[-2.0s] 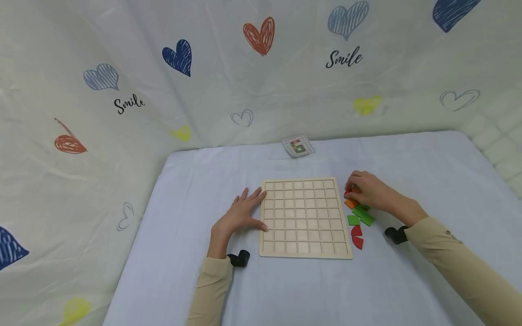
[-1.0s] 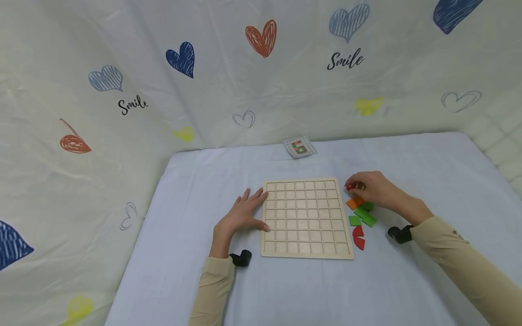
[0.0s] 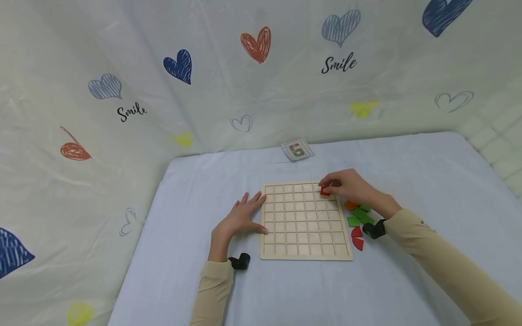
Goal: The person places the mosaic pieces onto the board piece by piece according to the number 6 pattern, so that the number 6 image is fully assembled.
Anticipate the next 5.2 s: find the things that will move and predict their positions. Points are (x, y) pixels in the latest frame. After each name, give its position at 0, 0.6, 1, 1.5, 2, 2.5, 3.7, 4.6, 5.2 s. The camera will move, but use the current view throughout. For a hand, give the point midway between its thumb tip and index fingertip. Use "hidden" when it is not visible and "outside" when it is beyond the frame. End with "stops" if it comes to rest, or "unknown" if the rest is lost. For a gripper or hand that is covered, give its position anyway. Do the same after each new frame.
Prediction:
red quarter-circle tile: (325, 191) (309, 194) stops
green square tile: hidden hidden (361, 193) (361, 193) hidden hidden (361, 194) (344, 196) (327, 193)
right hand: (330, 189) (315, 191) (312, 194) (313, 193) (328, 193) (348, 195) (364, 197) (350, 192) (337, 192)

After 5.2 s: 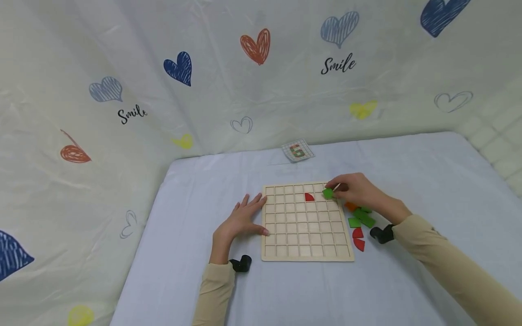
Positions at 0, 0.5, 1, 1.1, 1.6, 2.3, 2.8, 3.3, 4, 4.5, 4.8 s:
green square tile: (328, 194) (316, 193) (304, 195) (302, 196) stops
right hand: (338, 193) (325, 193) (313, 195) (310, 196) (307, 198) (321, 193) (328, 193) (325, 195) (306, 198) stops

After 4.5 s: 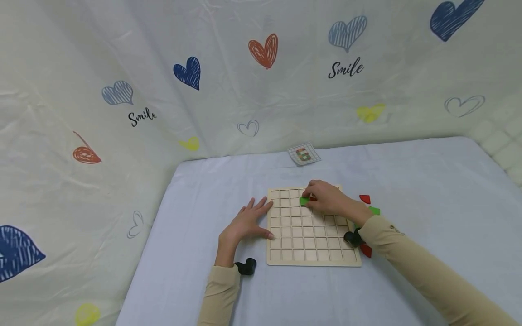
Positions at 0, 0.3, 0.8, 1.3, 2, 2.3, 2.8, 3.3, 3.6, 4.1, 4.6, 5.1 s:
green square tile: (304, 202) (305, 202) (304, 202) (305, 201) (307, 199) (313, 199) (331, 197) (348, 197) (353, 198) stops
orange square tile: hidden hidden hidden hidden hidden hidden hidden (362, 207) (362, 207) (362, 207) (362, 206) (353, 200)
right hand: (311, 203) (311, 203) (311, 203) (311, 203) (309, 199) (319, 197) (340, 196) (357, 197) (362, 197) (364, 202) (366, 206) (360, 201)

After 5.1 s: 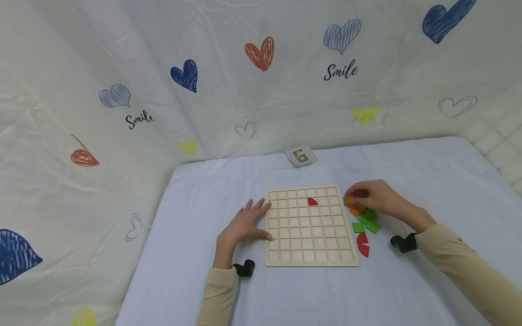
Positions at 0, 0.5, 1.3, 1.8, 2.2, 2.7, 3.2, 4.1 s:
orange square tile: (350, 200) (336, 198) (313, 199) (303, 201) stops
right hand: (356, 201) (345, 197) (322, 199) (311, 201) (310, 203) (316, 199) (337, 199) (372, 204)

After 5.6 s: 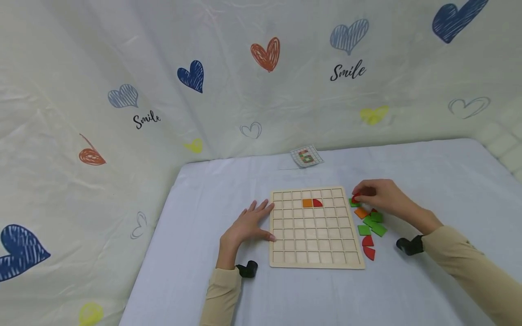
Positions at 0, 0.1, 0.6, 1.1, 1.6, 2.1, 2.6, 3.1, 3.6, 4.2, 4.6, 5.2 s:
red quarter-circle tile: (356, 199) (353, 199) (339, 198) (321, 199) (307, 201) (298, 203) stops
right hand: (361, 199) (359, 199) (346, 198) (330, 198) (314, 199) (304, 202) (302, 204) (302, 203) (309, 204) (327, 202) (338, 203) (356, 204)

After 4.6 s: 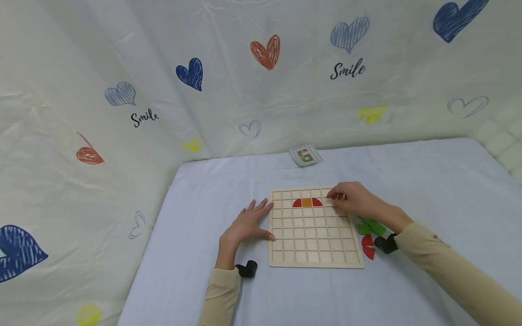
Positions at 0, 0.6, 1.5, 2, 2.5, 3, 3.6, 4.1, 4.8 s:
green square tile: (355, 201) (355, 201) (354, 201) (350, 201) (331, 200) (320, 203) (309, 208) (300, 211) (298, 213)
right hand: (338, 202) (356, 203) (357, 203) (355, 199) (339, 200) (329, 203) (316, 210) (307, 213) (306, 214)

